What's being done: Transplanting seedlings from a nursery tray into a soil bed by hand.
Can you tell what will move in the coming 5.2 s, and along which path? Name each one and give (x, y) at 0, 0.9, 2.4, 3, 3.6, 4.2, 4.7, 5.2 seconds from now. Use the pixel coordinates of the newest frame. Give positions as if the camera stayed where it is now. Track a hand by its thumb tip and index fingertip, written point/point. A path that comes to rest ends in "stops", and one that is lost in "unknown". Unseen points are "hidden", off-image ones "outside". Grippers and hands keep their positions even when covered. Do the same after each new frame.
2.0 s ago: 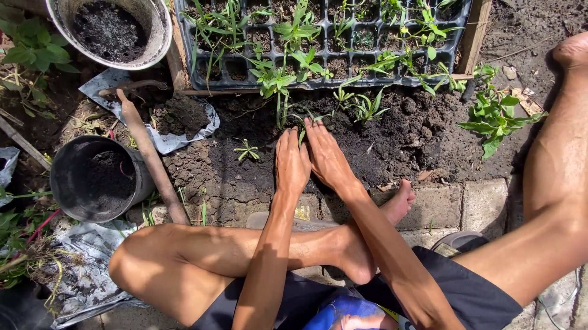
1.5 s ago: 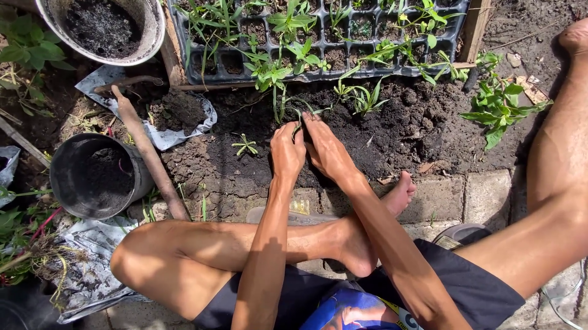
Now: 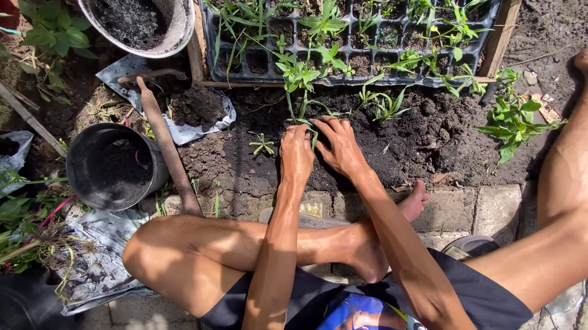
left hand: (302, 127)/(310, 130) (302, 157)/(306, 147) (304, 159)/(301, 138) (314, 142)/(313, 128) (313, 150)/(315, 130) (317, 160)/(315, 142) (288, 178)/(290, 162) (239, 158)/(248, 139)
right hand: (317, 144)/(313, 122) (323, 155)/(329, 133) (313, 164)/(313, 142) (320, 147)/(322, 126) (325, 139)/(318, 124) (323, 163)/(324, 135) (319, 157)/(322, 136) (289, 164)/(289, 153)

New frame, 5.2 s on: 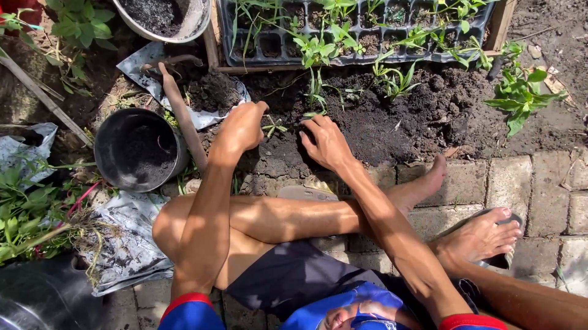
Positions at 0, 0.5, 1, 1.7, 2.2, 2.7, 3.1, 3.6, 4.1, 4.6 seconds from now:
small star-shaped seedling: (274, 126) (274, 126) (279, 130) (266, 129) (264, 127) (255, 119) (253, 84) (246, 76) stops
left hand: (257, 129)/(265, 110) (242, 114)/(246, 104) (265, 128)/(273, 118) (258, 131)/(268, 130) (262, 134)/(263, 132) (256, 119)/(257, 118) (251, 89)/(252, 86) (266, 91)/(269, 79) (296, 104)/(301, 94) (308, 111)/(307, 106)
right hand: (305, 135)/(304, 125) (271, 134)/(270, 110) (284, 135)/(280, 127) (272, 131)/(268, 115) (270, 133)/(281, 128) (269, 137)/(275, 136) (277, 137)/(279, 129) (282, 136)/(287, 127) (289, 141)/(292, 132) (284, 149)/(289, 142)

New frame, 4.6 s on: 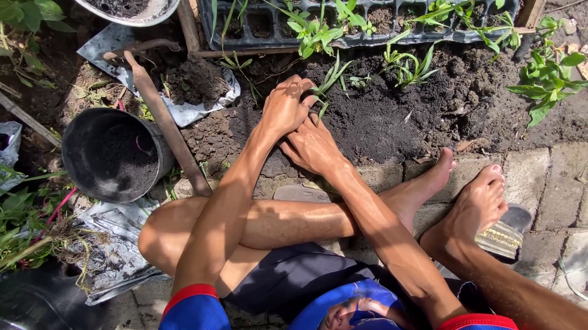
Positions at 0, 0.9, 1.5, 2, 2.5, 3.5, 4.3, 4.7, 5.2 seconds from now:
tall grass-like seedling: (331, 78) (244, 58) (241, 55) stops
thin seedling with a curved leaf: (322, 105) (322, 105) (322, 105) (322, 105) (324, 108) (326, 107) (281, 60) hidden hidden
tiny leafy sprout: (358, 82) (358, 82) (358, 82) (358, 82) (358, 82) (358, 82) (358, 82) (361, 73) (337, 60)
left hand: (313, 100)/(312, 93) (256, 73)/(253, 73) (256, 70)/(254, 79) (304, 95)/(308, 84) (319, 104)/(327, 96) (318, 111)/(333, 100) (293, 71)/(276, 69) (368, 81)/(370, 66) (356, 84)/(352, 86)
right hand: (286, 145)/(290, 135) (282, 126)/(289, 91) (288, 132)/(302, 115) (289, 133)/(303, 124) (338, 97)/(333, 91) (332, 83)/(326, 101) (341, 106)/(344, 99) (357, 100)/(372, 67) (352, 99)/(351, 78)

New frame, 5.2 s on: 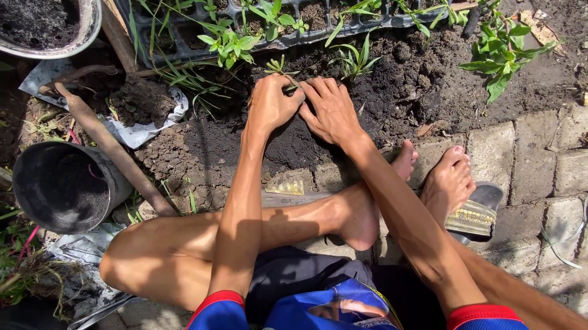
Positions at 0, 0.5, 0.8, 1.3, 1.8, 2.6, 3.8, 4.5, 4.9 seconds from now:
tiny leafy sprout: (280, 71) (274, 83) (255, 73) hidden hidden hidden hidden hidden hidden
tufted seedling with long leaves: (356, 62) (356, 62) (356, 62) (356, 62) (356, 62) (322, 66) (309, 78) (241, 70) (232, 82)
left hand: (301, 92)/(299, 95) (295, 103)/(296, 101) (278, 98)/(279, 96) (236, 83)/(239, 87) (238, 69)/(228, 72) (332, 84)/(334, 77) (319, 92)/(320, 89) (236, 60)/(227, 81) (225, 83)/(224, 100)
right hand: (304, 106)/(302, 85) (296, 109)/(296, 90) (288, 108)/(292, 101) (288, 123)/(300, 120) (325, 107)/(334, 96) (326, 99)/(334, 76) (324, 107)/(327, 94) (317, 106)/(320, 94) (319, 104)/(326, 83)

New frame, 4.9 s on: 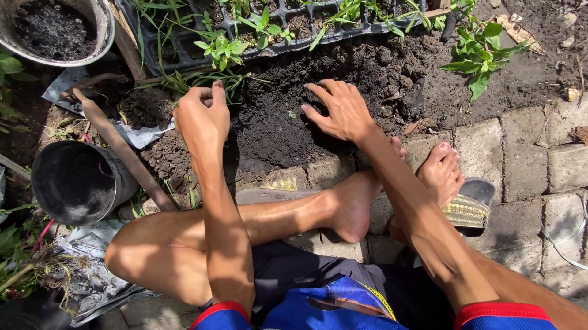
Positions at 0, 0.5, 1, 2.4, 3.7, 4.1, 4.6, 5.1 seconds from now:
left hand: (218, 88)/(218, 103) (269, 97)/(246, 119) (311, 80)/(284, 99) (249, 135)/(235, 124) (276, 128)/(279, 108) (278, 119)/(281, 113) (285, 120)/(291, 111) (292, 130)/(296, 111)
right hand: (307, 107)/(314, 88) (303, 96)/(322, 85) (331, 67)/(329, 75) (253, 130)/(255, 120) (291, 116)/(304, 106) (307, 109)/(319, 104) (309, 115)/(320, 103) (304, 119)/(329, 119)

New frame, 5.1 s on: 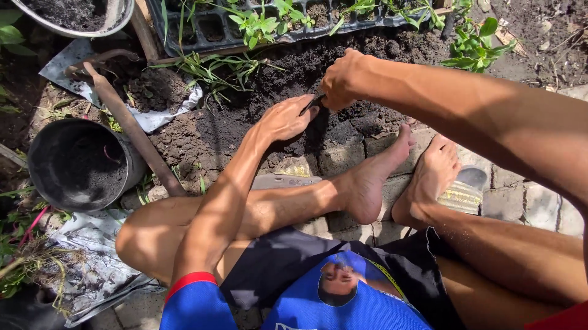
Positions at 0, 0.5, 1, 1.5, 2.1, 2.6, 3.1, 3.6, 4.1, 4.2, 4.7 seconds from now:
left hand: (312, 110)/(312, 94) (300, 126)/(293, 113) (259, 97)/(257, 87) (253, 112)/(250, 103) (237, 94)/(236, 86) (233, 110)/(240, 102) (222, 111)/(229, 121) (233, 107)/(239, 109) (239, 108)/(245, 105) (239, 106)/(245, 105) (239, 106)/(242, 110)
right hand: (325, 99)/(349, 99) (344, 98)/(349, 84) (320, 101)/(324, 92) (321, 97)/(331, 98) (317, 96)/(329, 96) (349, 116)/(343, 87) (278, 154)/(276, 119) (258, 137)/(266, 117) (243, 125)/(260, 103) (240, 129)/(258, 100) (252, 130)/(252, 106)

